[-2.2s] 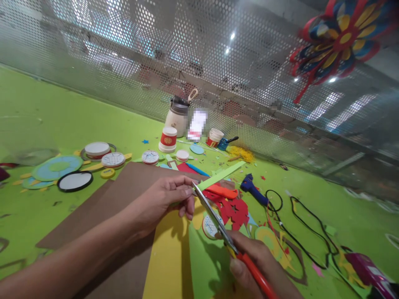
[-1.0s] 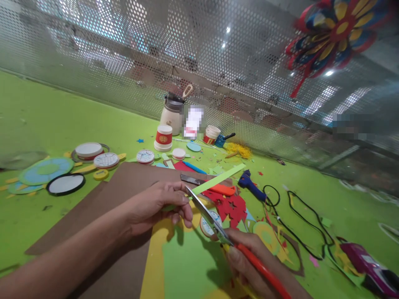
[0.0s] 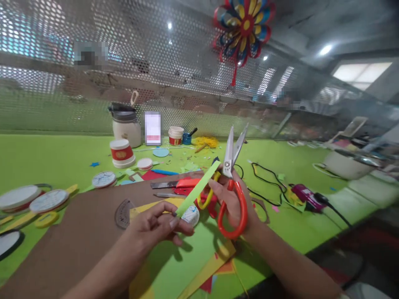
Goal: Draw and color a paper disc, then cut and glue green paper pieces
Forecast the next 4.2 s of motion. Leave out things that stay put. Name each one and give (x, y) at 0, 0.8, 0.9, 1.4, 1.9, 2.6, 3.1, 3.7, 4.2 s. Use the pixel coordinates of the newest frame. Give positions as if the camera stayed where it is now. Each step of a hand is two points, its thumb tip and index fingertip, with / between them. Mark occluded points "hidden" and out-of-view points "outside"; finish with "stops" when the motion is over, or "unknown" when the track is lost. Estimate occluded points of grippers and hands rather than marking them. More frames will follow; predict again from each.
red and yellow scissors: (207, 194) (221, 164) (211, 163) (183, 163) (177, 158) (182, 189) (196, 230) (193, 229) (190, 229)
long green paper strip: (198, 189) (200, 195) (193, 194) (175, 200) (168, 193) (164, 199) (132, 181) (131, 179) (136, 181)
small green paper leaf: hidden (171, 211) (171, 210) (166, 215) (159, 209) (151, 204) (140, 199) (127, 194) (133, 197)
left hand: (182, 217)/(177, 218) (181, 213)/(181, 208) (181, 212)/(179, 211) (186, 221)/(177, 220) (178, 213)/(171, 213) (169, 203)/(165, 206) (142, 186)/(138, 192) (143, 188)/(142, 194) (149, 190)/(147, 196)

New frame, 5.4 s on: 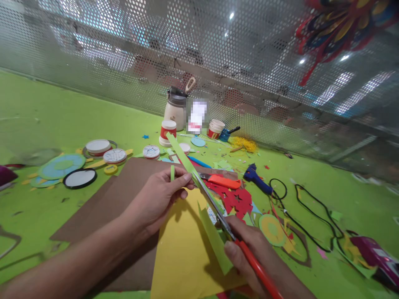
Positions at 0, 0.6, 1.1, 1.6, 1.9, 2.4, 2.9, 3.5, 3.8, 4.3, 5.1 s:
small green paper leaf: (173, 173) (180, 172) (180, 170) (180, 172) (180, 172) (179, 173) (180, 173) (180, 172) (180, 171) (181, 172) (185, 178)
left hand: (197, 176)/(191, 180) (196, 175)/(191, 183) (194, 173)/(192, 183) (195, 175)/(191, 182) (195, 175)/(190, 182) (193, 176)/(189, 183) (195, 177)/(189, 183) (191, 175)/(187, 183) (192, 174)/(189, 182) (193, 174)/(188, 184) (203, 188)/(191, 188)
right hand: (220, 241)/(215, 239) (221, 242)/(215, 240) (221, 240)/(214, 237) (221, 241)/(216, 242) (223, 242)/(217, 242) (222, 242)/(218, 244) (221, 242)/(222, 247) (222, 244)/(218, 245) (222, 243)/(217, 240) (223, 243)/(216, 239) (225, 240)/(212, 235)

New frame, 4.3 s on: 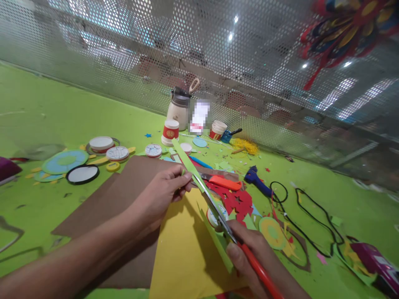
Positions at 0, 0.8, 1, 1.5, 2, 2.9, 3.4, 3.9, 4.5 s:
small green paper leaf: (183, 171) (188, 177) (188, 176) (189, 177) (190, 179) (191, 178) (191, 179) (191, 179) hidden
left hand: (196, 174)/(190, 183) (206, 188)/(193, 187) (204, 188)/(192, 187) (203, 188)/(193, 187) (206, 189)/(193, 190) (207, 188)/(193, 192) (209, 186)/(196, 191) (207, 188)/(196, 191) (205, 186)/(196, 191)

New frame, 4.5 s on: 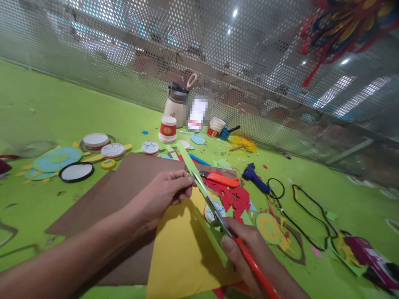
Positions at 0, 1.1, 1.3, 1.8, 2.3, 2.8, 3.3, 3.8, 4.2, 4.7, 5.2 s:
red and yellow scissors: (225, 227) (225, 225) (225, 224) (225, 224) (226, 223) (226, 224) (225, 221) (231, 207) (243, 210) (259, 195) (247, 207)
long green paper strip: (189, 163) (192, 163) (191, 162) (191, 163) (192, 164) (194, 168) (248, 187) (239, 211) (230, 233) stops
left hand: (202, 183)/(193, 188) (202, 185)/(190, 190) (202, 185)/(190, 189) (200, 185)/(189, 189) (201, 187)/(190, 192) (201, 187)/(192, 192) (201, 190)/(190, 195) (204, 191)/(193, 198) (203, 188)/(191, 195) (203, 187)/(195, 195) (205, 191)/(193, 197)
right hand: (218, 233)/(212, 237) (222, 230)/(211, 230) (222, 230)/(211, 230) (220, 230)/(211, 231) (220, 231)/(214, 237) (218, 229)/(216, 239) (215, 228)/(217, 238) (229, 203)/(235, 227) (238, 218)/(246, 234) (256, 203)/(260, 193) (248, 215)/(248, 201)

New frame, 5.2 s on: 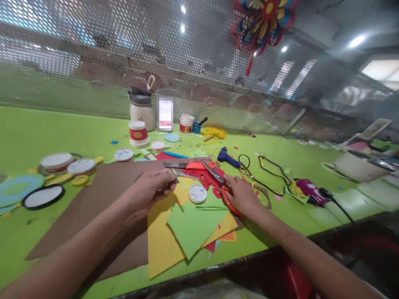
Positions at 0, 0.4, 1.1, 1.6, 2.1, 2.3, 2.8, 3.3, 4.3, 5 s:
small green paper leaf: (174, 173) (177, 174) (177, 176) (172, 172) (173, 177) (174, 179) (174, 177) (174, 178) (187, 187) (181, 193)
small green paper leaf: hidden hidden hidden hidden hidden hidden (185, 183) (187, 187) (191, 193) (192, 193)
left hand: (180, 176)/(171, 185) (186, 179)/(177, 189) (189, 180)/(185, 186) (186, 175)/(183, 183) (187, 173)/(186, 183) (192, 182)/(183, 191) (188, 179)/(183, 189) (184, 180)/(179, 191) (199, 199)/(201, 185) (188, 186)/(194, 180)
right hand: (226, 189)/(224, 178) (192, 187)/(192, 193) (190, 190)/(189, 192) (197, 184)/(199, 186) (196, 189)/(192, 196) (191, 193)/(189, 198) (199, 191)/(194, 194) (195, 192)/(186, 186) (190, 188)/(190, 178) (195, 183)/(195, 173)

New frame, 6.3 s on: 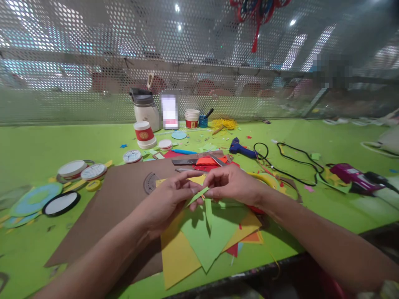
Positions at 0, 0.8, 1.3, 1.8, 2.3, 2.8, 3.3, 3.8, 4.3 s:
small green paper leaf: (198, 196) (196, 171) (188, 173) (195, 184) (199, 185) (199, 185) (197, 184) stops
small green paper leaf: (208, 212) (197, 192) (193, 205) (200, 209) (201, 211) (200, 209) (196, 207) (197, 202) (196, 205)
left hand: (203, 189)/(204, 174) (197, 175)/(198, 174) (196, 175)/(192, 179) (207, 191)/(200, 181) (207, 186)/(200, 172) (209, 190)/(200, 174) (201, 188)/(195, 175) (205, 183)/(199, 178) (204, 187)/(197, 189)
right hand: (203, 197)/(206, 193) (201, 177)/(208, 177) (193, 190)/(198, 189) (199, 196)/(195, 178) (197, 195)/(194, 171) (199, 196)/(194, 168) (194, 194)/(191, 171) (230, 153)/(231, 155) (231, 166)/(231, 163)

